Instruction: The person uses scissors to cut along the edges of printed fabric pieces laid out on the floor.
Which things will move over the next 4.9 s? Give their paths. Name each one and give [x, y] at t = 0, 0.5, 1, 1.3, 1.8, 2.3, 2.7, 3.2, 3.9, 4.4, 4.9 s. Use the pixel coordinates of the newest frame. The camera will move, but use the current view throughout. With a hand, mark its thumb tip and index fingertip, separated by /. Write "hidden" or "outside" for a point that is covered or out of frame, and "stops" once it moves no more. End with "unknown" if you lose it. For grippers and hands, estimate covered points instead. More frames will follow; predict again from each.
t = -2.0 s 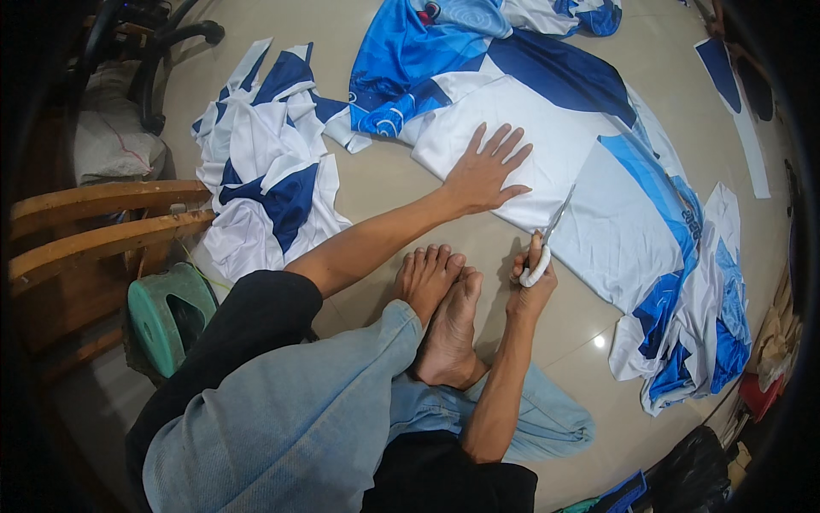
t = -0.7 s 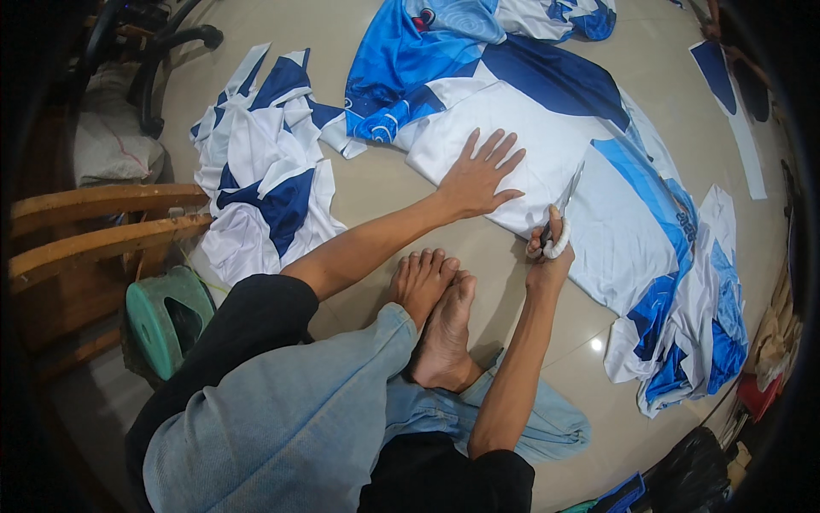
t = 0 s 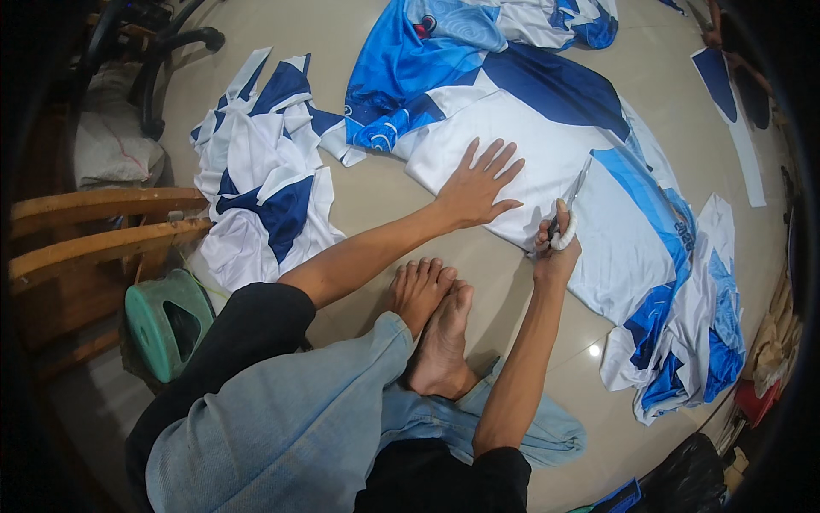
scissors with white-wrapped handle: [569, 209] [569, 200] [575, 188] [581, 257] [632, 321] [597, 315] [614, 327] [667, 203] [696, 193] [603, 285] [519, 303]
large blue and white fabric with red logo: [489, 100] [489, 100] [489, 100] [486, 97] [466, 147] [459, 177] [446, 193] [442, 185] [453, 175] [453, 178] hidden
light blue fabric panel printed 1988: [634, 218] [634, 218] [634, 218] [634, 218] [626, 241] [624, 254] [624, 254] [609, 243] [617, 246] [621, 238] [621, 238]
right hand: [562, 205]/[553, 206] [561, 196]/[555, 197] [566, 184]/[560, 186] [582, 245]/[595, 238] [613, 327]/[634, 322] [577, 321]/[605, 320] [600, 325]/[623, 323] [665, 210]/[679, 220] [684, 208]/[698, 198] [585, 288]/[595, 279] [517, 321]/[510, 299]

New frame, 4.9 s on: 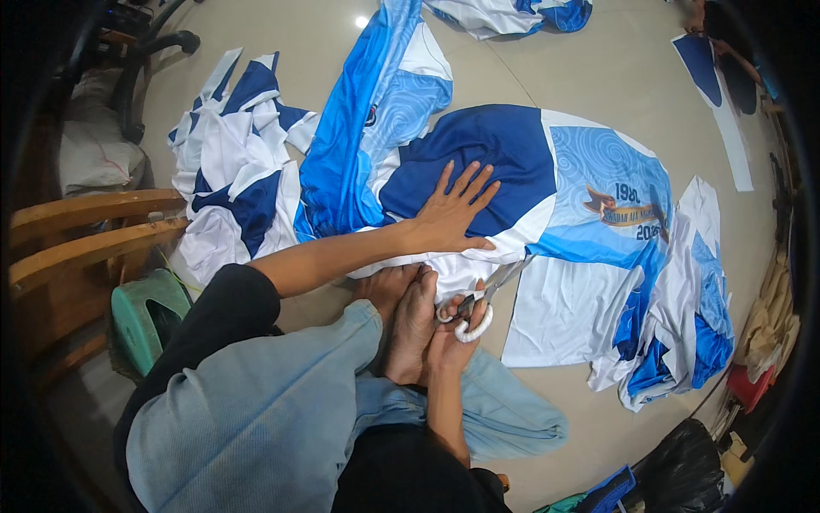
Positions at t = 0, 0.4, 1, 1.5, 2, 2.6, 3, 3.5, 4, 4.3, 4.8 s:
scissors with white-wrapped handle: [488, 290] [492, 270] [493, 265] [498, 270] [502, 274] [517, 266] [523, 259] [536, 265] [546, 245] [545, 244] [553, 229]
right hand: [485, 308]/[480, 286] [488, 283]/[485, 263] [492, 272]/[481, 263] [492, 275]/[489, 262] [493, 281]/[491, 269] [512, 278]/[508, 264] [514, 269]/[513, 258] [528, 277]/[525, 265] [539, 261]/[534, 249] [536, 262]/[532, 253] [546, 245]/[542, 234]

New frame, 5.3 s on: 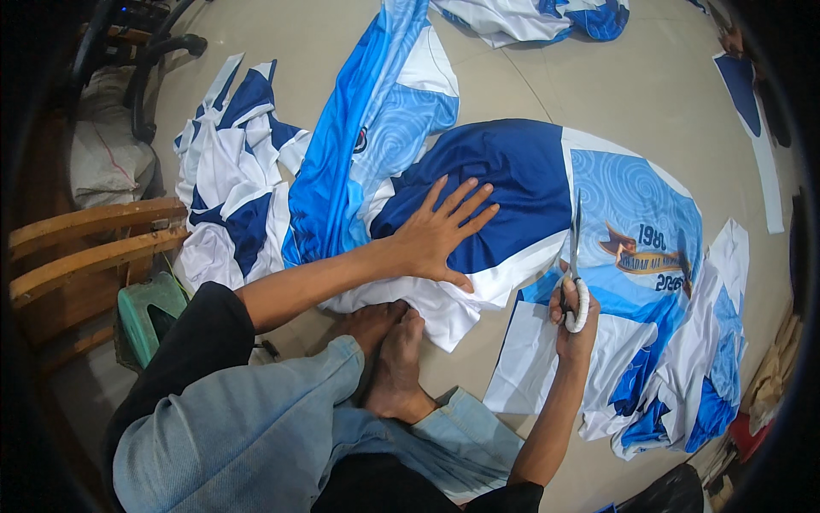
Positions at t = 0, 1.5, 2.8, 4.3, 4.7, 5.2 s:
scissors with white-wrapped handle: [574, 256] [590, 209] [560, 350] [681, 289] [652, 292] [656, 412]
large blue and white fabric with red logo: hidden [397, 200] [412, 179] [509, 144] [543, 157] [558, 189]
light blue fabric panel printed 1988: [615, 267] [615, 267] [583, 306] [694, 392] stops
right hand: [568, 279]/[561, 266] [587, 223]/[578, 214] [536, 362]/[560, 354] [666, 296]/[683, 301] [634, 306]/[652, 301] [644, 411]/[657, 416]

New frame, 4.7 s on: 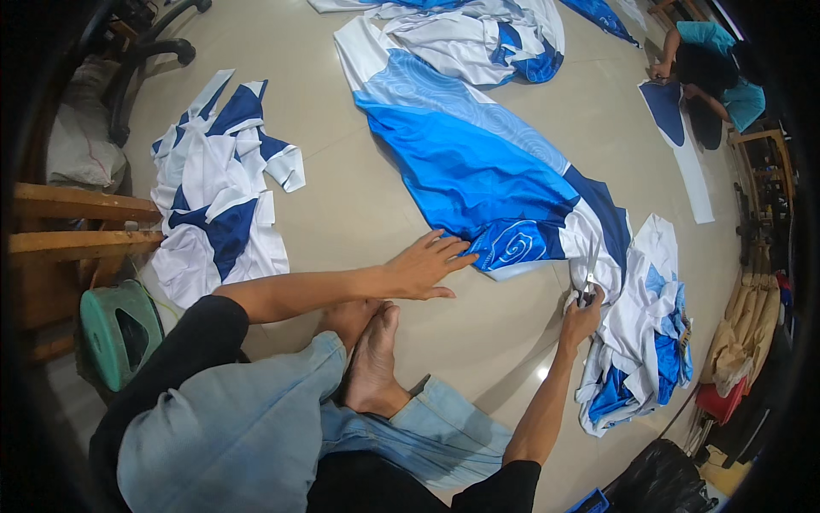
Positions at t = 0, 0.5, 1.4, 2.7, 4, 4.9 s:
scissors with white-wrapped handle: [589, 280] [616, 376] [582, 344] [742, 432] [608, 401] [610, 238]
large blue and white fabric with red logo: [487, 180] [504, 196] [484, 211] [623, 89] [449, 225] [454, 200]
left hand: [457, 287]/[473, 260] [460, 171]/[452, 187] [446, 272]/[452, 253] outside [197, 155]/[218, 139] [377, 146]/[375, 110]
right hand: [575, 293]/[590, 287] [604, 377]/[618, 380] [575, 341]/[596, 329] [739, 422]/[754, 414] [580, 410]/[600, 396] [590, 246]/[611, 243]

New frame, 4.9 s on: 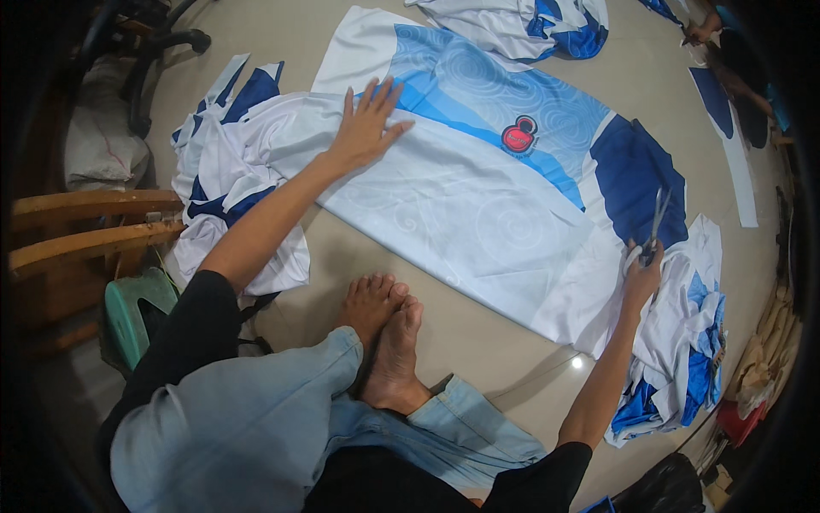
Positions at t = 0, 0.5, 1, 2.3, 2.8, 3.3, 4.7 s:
scissors with white-wrapped handle: [653, 236] [623, 297] [595, 326] [632, 261] [634, 265] [573, 335] [640, 325]
large blue and white fabric with red logo: [487, 186] [474, 190] [474, 192] [487, 169] [495, 167] [490, 176] [502, 180]
left hand: [402, 127]/[398, 88] [370, 129]/[372, 112] [332, 123]/[328, 120] [446, 123]/[452, 93] [411, 116]/[418, 104] [402, 210]/[410, 168] [368, 115]/[366, 92]
right hand: [633, 243]/[654, 242] [606, 310]/[629, 299] [581, 347]/[600, 330] [618, 278]/[641, 261] [621, 285]/[642, 266] [553, 336]/[584, 328] [629, 331]/[654, 326]

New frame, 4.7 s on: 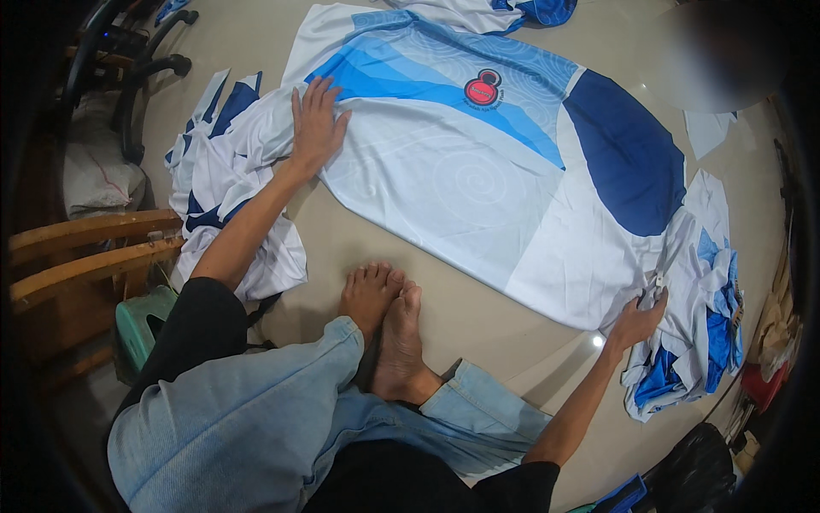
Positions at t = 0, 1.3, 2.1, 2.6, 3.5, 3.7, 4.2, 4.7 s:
scissors with white-wrapped handle: [652, 290] [616, 296] [646, 255] [611, 271] [640, 211] [640, 211] [629, 174] [628, 166]
large blue and white fabric with red logo: [487, 154] [472, 158] [479, 161] [476, 169] [474, 160] stops
left hand: [347, 110]/[341, 87] [340, 144]/[332, 117] [326, 127]/[323, 116] [369, 208]/[371, 162] unknown
right hand: [642, 297]/[667, 290] [598, 299]/[627, 294] [632, 278]/[652, 259] [588, 276]/[622, 270] [618, 218]/[645, 209] [620, 218]/[647, 210] [610, 188]/[637, 174] [610, 176]/[635, 164]

